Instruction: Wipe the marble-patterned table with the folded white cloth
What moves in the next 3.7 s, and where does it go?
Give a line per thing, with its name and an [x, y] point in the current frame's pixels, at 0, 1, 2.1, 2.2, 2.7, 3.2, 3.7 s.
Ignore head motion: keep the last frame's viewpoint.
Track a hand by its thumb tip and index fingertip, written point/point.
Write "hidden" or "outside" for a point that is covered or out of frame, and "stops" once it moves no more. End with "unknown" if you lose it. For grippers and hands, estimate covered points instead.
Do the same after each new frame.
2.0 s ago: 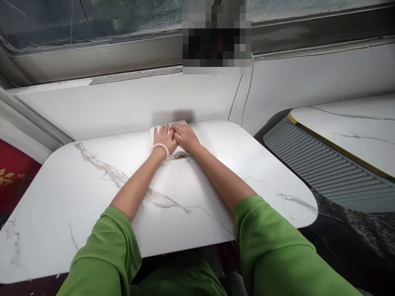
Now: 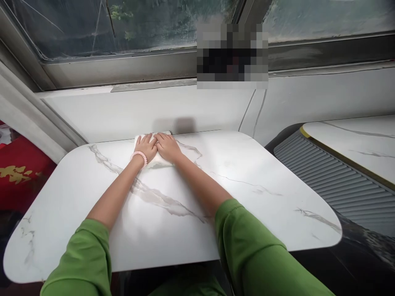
folded white cloth: [154, 150] [141, 210] [123, 170] [120, 183] [99, 239] [88, 175] [89, 158]
left hand: [153, 144]/[156, 138] [140, 205]/[144, 188] [120, 166]/[124, 157] [115, 179]/[121, 169] [96, 234]/[104, 212] [85, 171]/[93, 162] [86, 155]/[93, 149]
right hand: [158, 142]/[153, 137] [143, 202]/[135, 189] [124, 163]/[119, 156] [119, 177]/[115, 166] [98, 231]/[92, 214] [87, 169]/[84, 162] [86, 154]/[86, 147]

